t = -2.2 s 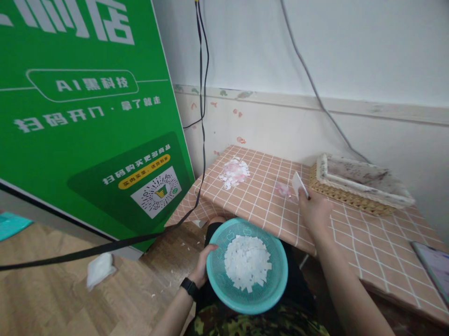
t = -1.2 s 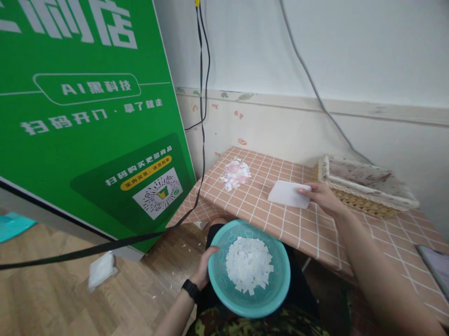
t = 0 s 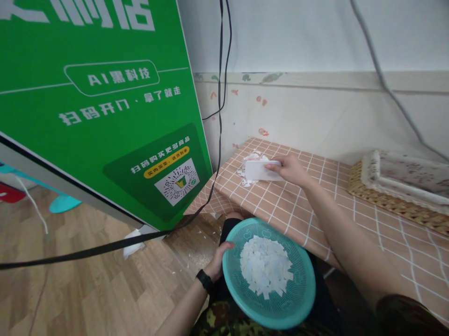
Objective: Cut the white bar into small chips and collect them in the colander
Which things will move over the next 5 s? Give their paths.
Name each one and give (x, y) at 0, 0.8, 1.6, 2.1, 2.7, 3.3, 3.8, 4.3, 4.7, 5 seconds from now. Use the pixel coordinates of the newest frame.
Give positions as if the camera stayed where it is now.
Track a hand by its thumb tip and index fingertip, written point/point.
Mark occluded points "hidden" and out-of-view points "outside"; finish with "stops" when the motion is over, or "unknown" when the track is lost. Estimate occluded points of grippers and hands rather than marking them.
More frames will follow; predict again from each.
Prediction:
flat white scraper card: (262, 170) (270, 174) (262, 176) (262, 176) (263, 173) (264, 176) (271, 174) stops
right hand: (267, 166)/(268, 170) (275, 168)/(277, 172) (267, 170)/(267, 172) (266, 170)/(266, 173) (268, 168)/(268, 171) (269, 168)/(270, 173) (274, 167)/(277, 171) stops

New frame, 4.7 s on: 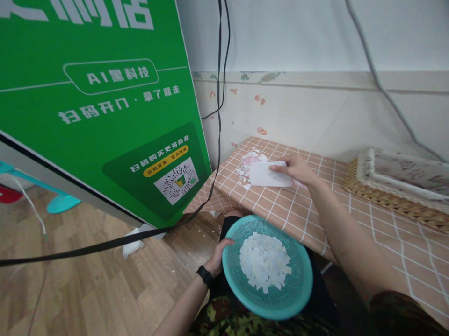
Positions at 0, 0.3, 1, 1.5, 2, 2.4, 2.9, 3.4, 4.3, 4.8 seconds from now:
teal plastic colander: (267, 267) (267, 267) (267, 267) (267, 267) (267, 267) (267, 267) (267, 267) (267, 267) (254, 257) (239, 246)
flat white scraper card: (270, 174) (270, 173) (279, 171) (275, 172) (268, 172) (265, 173) (264, 174) (262, 174) (259, 175) (257, 176)
left hand: (232, 240)/(239, 246) (232, 240)/(238, 246) (232, 241)/(238, 245) (232, 241)/(239, 245) (232, 241)/(239, 245) (232, 241)/(238, 245) (232, 240)/(239, 245) (232, 241)/(239, 246) (220, 234)/(226, 237) (209, 224)/(214, 226)
right hand: (274, 168)/(276, 170) (274, 165)/(277, 169) (279, 163)/(284, 166) (277, 164)/(279, 167) (271, 165)/(273, 169) (268, 166)/(268, 168) (267, 168)/(266, 170) (266, 170)/(265, 171) (264, 172)/(264, 173) (264, 173)/(264, 173)

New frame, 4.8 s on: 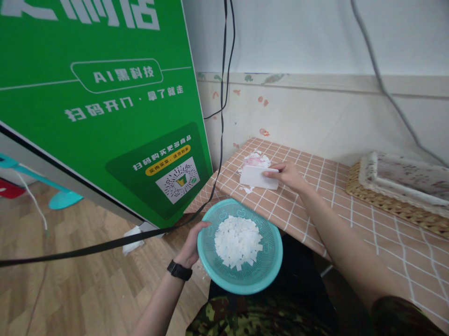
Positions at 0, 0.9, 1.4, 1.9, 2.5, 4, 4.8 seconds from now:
teal plastic colander: (240, 246) (230, 233) (231, 233) (231, 233) (230, 233) (231, 234) (272, 268)
flat white scraper card: (259, 177) (261, 184) (253, 194) (268, 181) (260, 182) (264, 181) (259, 174)
left hand: (210, 224)/(215, 226) (202, 216)/(205, 217) (203, 217)/(207, 218) (202, 217)/(206, 218) (201, 216)/(205, 218) (203, 219)/(208, 220) (237, 237)/(243, 243)
right hand: (266, 174)/(265, 175) (267, 180)/(265, 180) (263, 186)/(261, 188) (275, 177)/(275, 178) (266, 177)/(265, 178) (270, 176)/(270, 178) (265, 171)/(265, 173)

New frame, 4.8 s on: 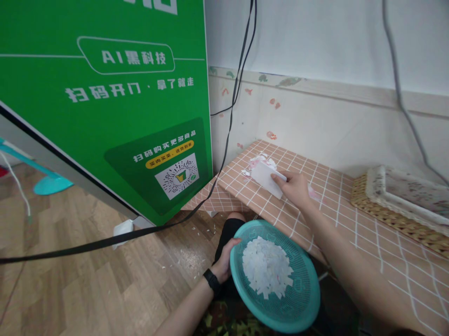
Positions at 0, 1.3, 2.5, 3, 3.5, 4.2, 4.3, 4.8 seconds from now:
flat white scraper card: (268, 178) (259, 180) (252, 175) (252, 177) (231, 192) (255, 174) (257, 174) (260, 174)
right hand: (275, 175)/(273, 177) (267, 179)/(263, 180) (258, 177)/(258, 179) (260, 181)/(257, 183) (243, 206)/(236, 198) (262, 172)/(259, 173) (263, 171)/(261, 172) (267, 172)/(265, 174)

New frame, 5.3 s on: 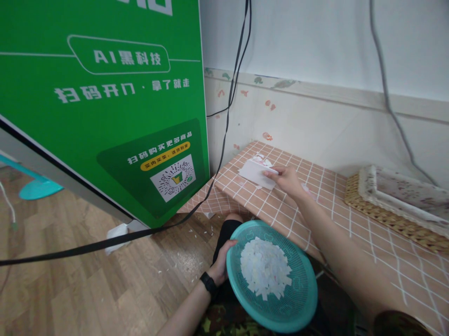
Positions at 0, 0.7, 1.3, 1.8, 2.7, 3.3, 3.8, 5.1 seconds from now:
flat white scraper card: (258, 175) (262, 176) (263, 179) (263, 181) (251, 180) (232, 188) (261, 194) (284, 187)
right hand: (265, 173)/(264, 174) (269, 174)/(267, 175) (270, 176)/(268, 177) (270, 177)/(268, 177) (257, 185)/(253, 181) (233, 202)/(229, 193) (263, 210)/(259, 199) (292, 191)/(287, 188)

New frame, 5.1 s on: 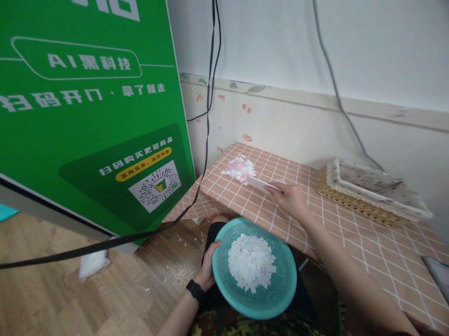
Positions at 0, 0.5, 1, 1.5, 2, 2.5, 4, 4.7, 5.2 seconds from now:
teal plastic colander: (254, 268) (255, 269) (255, 268) (254, 267) (235, 253) (236, 252) hidden hidden hidden
flat white scraper card: (263, 185) (260, 183) (260, 184) (257, 186) (255, 197) (252, 209) (269, 171) stops
left hand: (221, 243)/(227, 247) (221, 243)/(227, 247) (221, 242)/(227, 248) (220, 242)/(225, 246) (203, 231)/(209, 233) (204, 229)/(209, 230) unknown
right hand: (270, 188)/(266, 186) (267, 184)/(262, 182) (266, 184)/(262, 183) (263, 184)/(259, 183) (263, 199)/(257, 198) (264, 207)/(257, 207) (274, 166)/(268, 168) stops

